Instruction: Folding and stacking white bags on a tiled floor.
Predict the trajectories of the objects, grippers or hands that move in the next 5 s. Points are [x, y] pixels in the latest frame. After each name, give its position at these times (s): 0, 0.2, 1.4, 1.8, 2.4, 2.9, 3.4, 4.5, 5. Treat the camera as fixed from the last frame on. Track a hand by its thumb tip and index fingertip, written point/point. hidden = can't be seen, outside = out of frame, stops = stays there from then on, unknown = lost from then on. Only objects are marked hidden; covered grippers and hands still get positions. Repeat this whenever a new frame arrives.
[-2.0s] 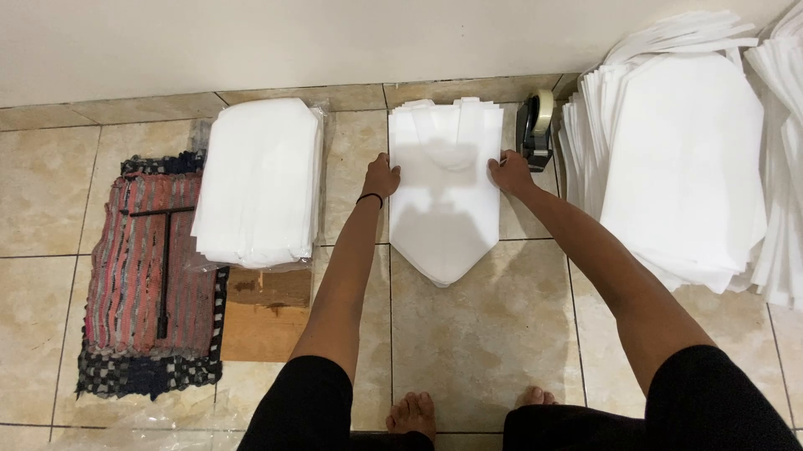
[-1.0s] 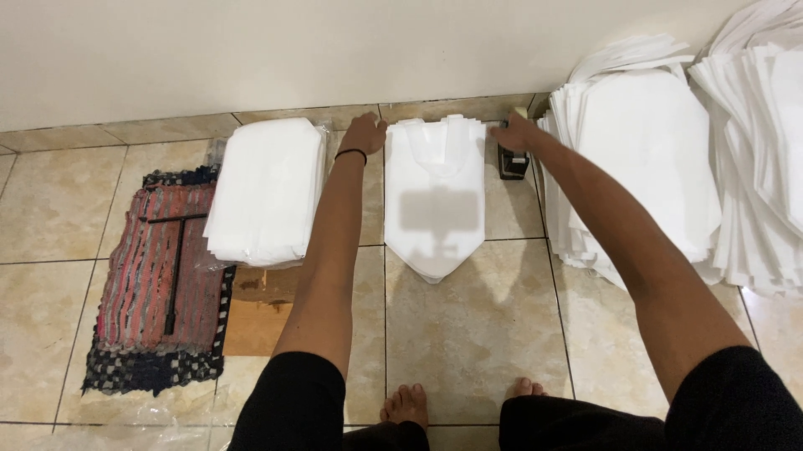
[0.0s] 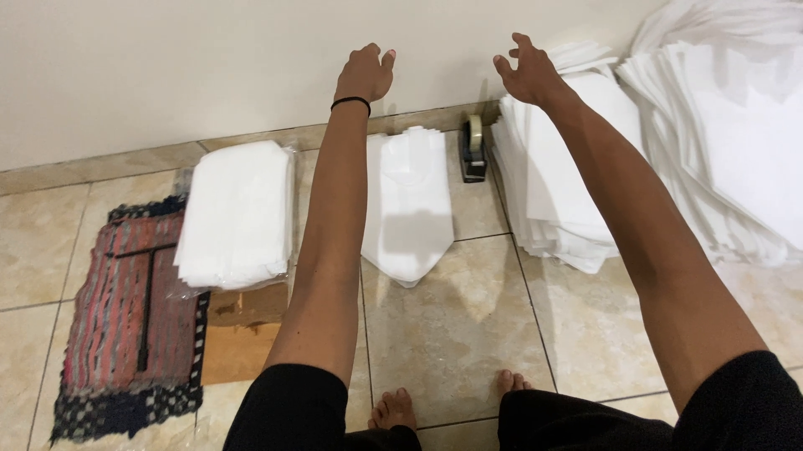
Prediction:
white fabric tote bag: [571, 157] [571, 157] [571, 157] [571, 157] [588, 184] [599, 158] [610, 155] [664, 53] [585, 95]
left hand: [390, 50]/[379, 59] [445, 50]/[432, 54] [565, 165]/[565, 143] [553, 236]/[563, 183] [578, 164]/[570, 158] [582, 123]/[570, 129] [596, 104]/[587, 98] [678, 48]/outside [603, 34]/outside
right hand: [497, 58]/[517, 37] [552, 61]/[574, 40] [651, 188]/[660, 160] [616, 233]/[627, 193] [645, 177]/[645, 168] [676, 146]/[673, 132] [700, 139]/[702, 108] [754, 29]/[788, 22] [666, 13]/outside

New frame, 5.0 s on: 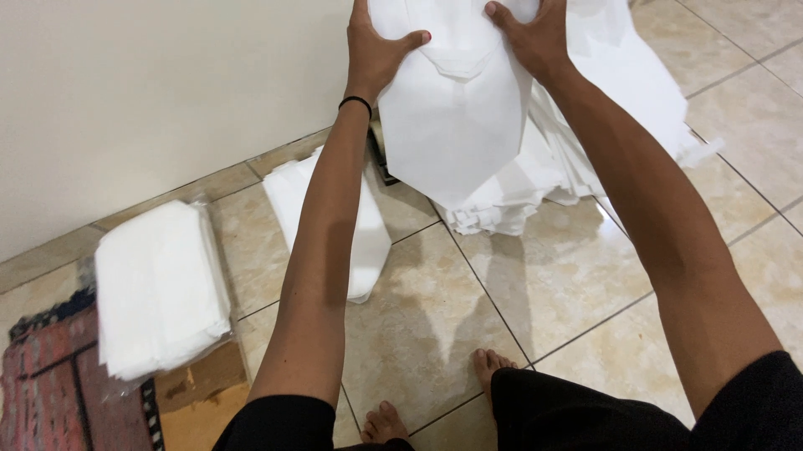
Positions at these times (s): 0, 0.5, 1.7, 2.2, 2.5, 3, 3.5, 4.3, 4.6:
white fabric tote bag: [454, 81] [294, 115] [313, 210] [310, 206] [311, 207] [313, 209] [315, 208] [325, 211] [325, 211]
left hand: [432, 30]/outside [272, 72]/[176, 23] [268, 188]/[258, 185] [266, 194]/[259, 185] [263, 194]/[254, 193] [271, 204]/[263, 198] [271, 195]/[256, 195] [264, 74]/[257, 71] [272, 107]/[270, 104]
right hand: [476, 2]/outside [309, 32]/[324, 16] [321, 161]/[341, 155] [319, 172]/[336, 149] [325, 170]/[351, 150] [343, 178]/[354, 162] [340, 177]/[355, 156] [321, 67]/[324, 43] [374, 100]/[372, 77]

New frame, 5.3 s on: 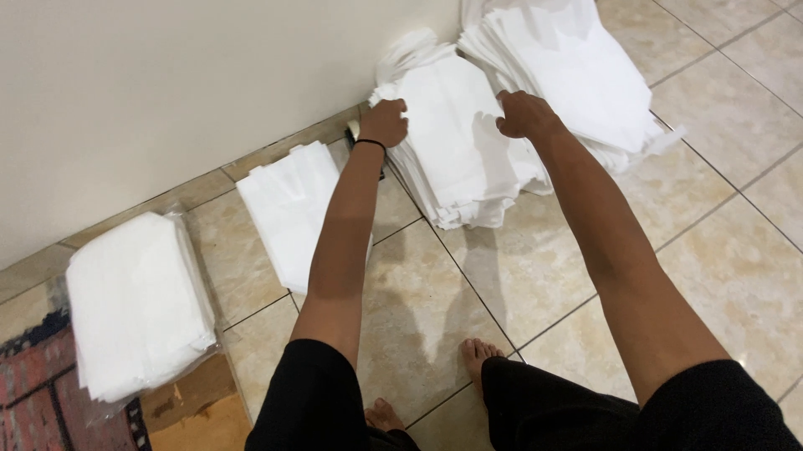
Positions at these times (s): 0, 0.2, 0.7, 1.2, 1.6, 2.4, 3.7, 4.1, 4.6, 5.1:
white fabric tote bag: [452, 129] [452, 129] [453, 126] [472, 155] [465, 122] [446, 51] [270, 111] [253, 131] [292, 199] [294, 215]
left hand: [405, 121]/[404, 112] [457, 149]/[448, 129] [462, 209]/[476, 167] [458, 159]/[455, 153] [439, 108]/[419, 113] [395, 82]/[390, 87] [191, 120]/[195, 110] [182, 142]/[182, 136] [246, 200]/[225, 188] [253, 220]/[236, 212]
right hand: [500, 122]/[501, 98] [523, 152]/[516, 121] [530, 182]/[511, 154] [525, 126]/[524, 122] [500, 93]/[513, 86] [507, 11]/[513, 10] [309, 79]/[307, 75] [291, 102]/[294, 98] [317, 165]/[324, 161] [324, 189]/[334, 184]

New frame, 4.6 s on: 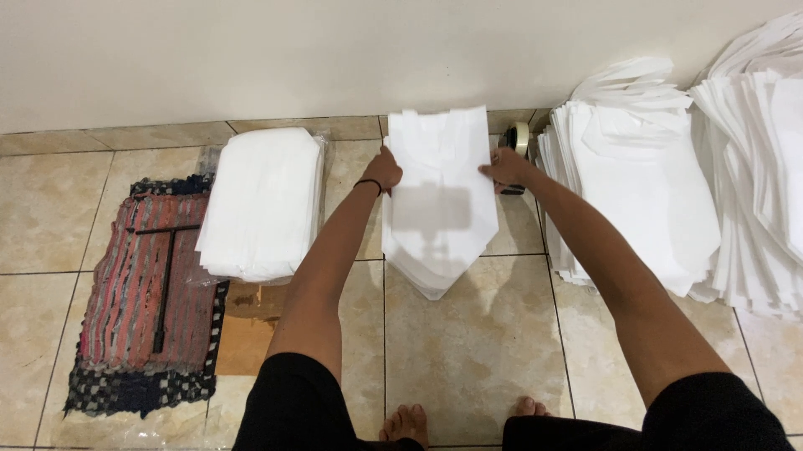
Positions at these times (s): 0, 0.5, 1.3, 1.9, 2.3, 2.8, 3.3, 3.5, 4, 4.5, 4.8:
white fabric tote bag: [440, 190] [433, 204] [436, 205] stops
left hand: [400, 172]/[385, 150] [394, 192]/[380, 175] [399, 194]/[393, 192] [414, 154]/[392, 134] [409, 109]/[384, 82] [409, 83]/[401, 71] [518, 88]/[516, 72] [577, 99]/[577, 83] [671, 144]/[673, 124] [637, 179]/[621, 151] [629, 184]/[604, 153]
right hand: [480, 168]/[486, 165] [470, 192]/[479, 189] [463, 196]/[485, 180] [490, 154]/[511, 135] [524, 108]/[542, 82] [554, 91]/[573, 63] [688, 117]/[717, 88] [765, 144]/[801, 117] outside [753, 219]/[768, 193] [703, 205]/[723, 184]

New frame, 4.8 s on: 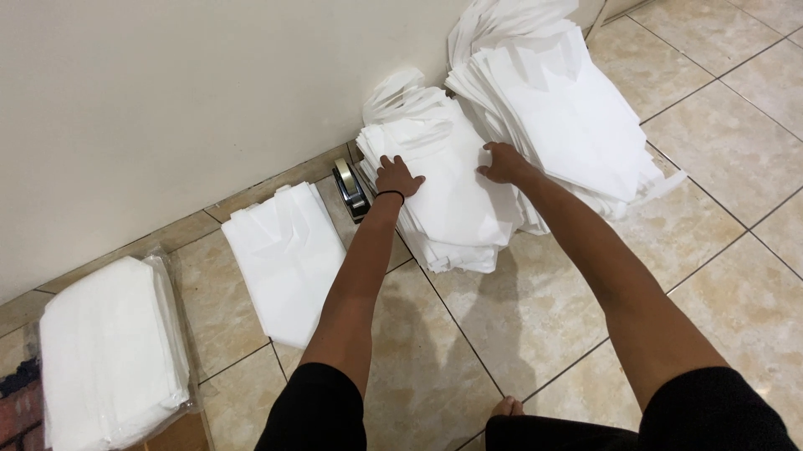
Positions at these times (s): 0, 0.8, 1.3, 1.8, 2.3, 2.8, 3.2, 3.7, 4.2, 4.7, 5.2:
white fabric tote bag: [449, 178] [444, 175] [456, 177] [468, 167] [462, 160] [443, 139] [429, 139] [397, 126] [279, 172] [247, 200] [293, 250]
left hand: [423, 177]/[396, 160] [400, 166]/[386, 171] [392, 164]/[383, 169] [400, 155]/[377, 162] [398, 149]/[379, 149] [356, 123]/[353, 126] [379, 114]/[368, 106] [343, 113]/[335, 109] [184, 158]/[193, 150] [148, 185]/[151, 183] [221, 228]/[220, 225]
right hand: [480, 169]/[486, 146] [473, 159]/[497, 147] [482, 143]/[479, 126] [501, 146]/[486, 131] [493, 144]/[496, 128] [485, 128]/[465, 107] [458, 101]/[460, 103] [420, 82]/[434, 95] [298, 122]/[306, 126] [262, 148]/[269, 153] [311, 201]/[316, 190]

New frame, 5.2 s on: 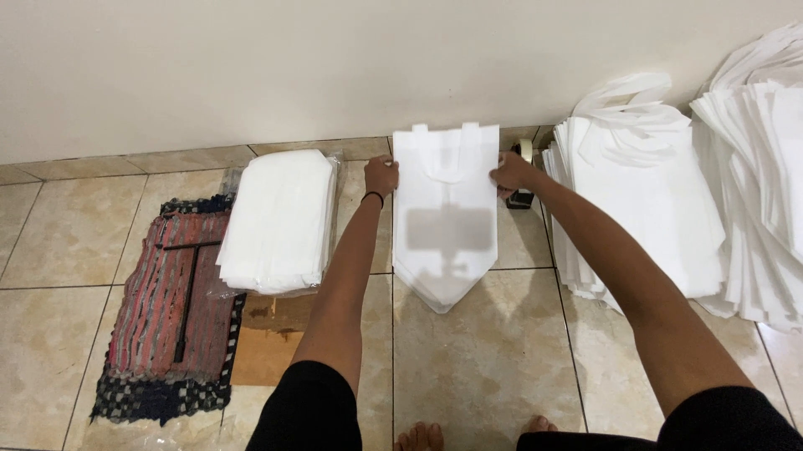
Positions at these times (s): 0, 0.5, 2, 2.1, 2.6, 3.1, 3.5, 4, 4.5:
white fabric tote bag: [445, 210] [441, 216] [438, 217] [438, 217] [442, 228] stops
left hand: [396, 163]/[395, 159] [396, 176]/[392, 173] [402, 188]/[390, 190] [402, 186]/[387, 187] [406, 165]/[386, 163] [399, 127]/[384, 123] [392, 117]/[382, 112] [463, 118]/[461, 118] [581, 124]/[583, 117]
right hand: [489, 174]/[494, 165] [481, 183]/[488, 176] [469, 198]/[489, 184] [469, 198]/[489, 183] [478, 181]/[501, 159] [492, 135]/[512, 110] [508, 122]/[529, 98] [597, 133]/[624, 110] [750, 171]/[793, 153]

